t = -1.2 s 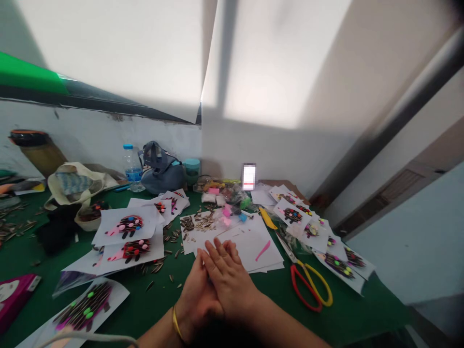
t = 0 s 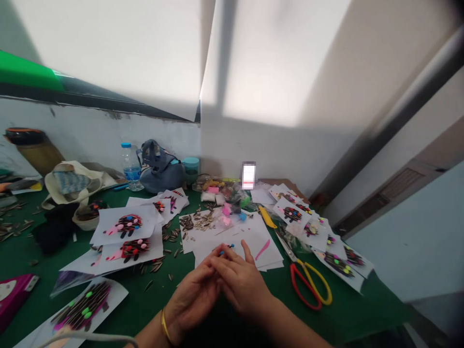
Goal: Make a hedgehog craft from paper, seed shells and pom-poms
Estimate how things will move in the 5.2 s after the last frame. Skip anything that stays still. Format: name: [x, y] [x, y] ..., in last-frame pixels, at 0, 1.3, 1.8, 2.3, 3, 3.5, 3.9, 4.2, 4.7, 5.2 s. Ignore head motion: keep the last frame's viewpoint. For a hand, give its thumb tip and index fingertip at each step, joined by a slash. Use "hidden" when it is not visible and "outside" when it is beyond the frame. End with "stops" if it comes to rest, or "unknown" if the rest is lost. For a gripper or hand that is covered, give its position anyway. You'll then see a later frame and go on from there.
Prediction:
small blue clay ball: hidden hidden [211, 288] [211, 288] [211, 288] [212, 294] [214, 287] [216, 283] [232, 261] [241, 245]
left hand: [217, 267]/[222, 245] [194, 243]/[224, 236] [195, 244]/[223, 235] [200, 246]/[226, 236] [198, 244]/[221, 234] [202, 245]/[222, 237] [206, 245]/[228, 239] [212, 256]/[224, 249] [222, 281]/[227, 257] [204, 258]/[203, 240]
right hand: [217, 285]/[210, 262] [208, 282]/[205, 251] [202, 291]/[202, 251] [198, 297]/[198, 253] [200, 296]/[201, 253] [199, 299]/[198, 255] [204, 292]/[203, 251] [219, 278]/[211, 256] [237, 259]/[234, 258] [243, 244]/[242, 239]

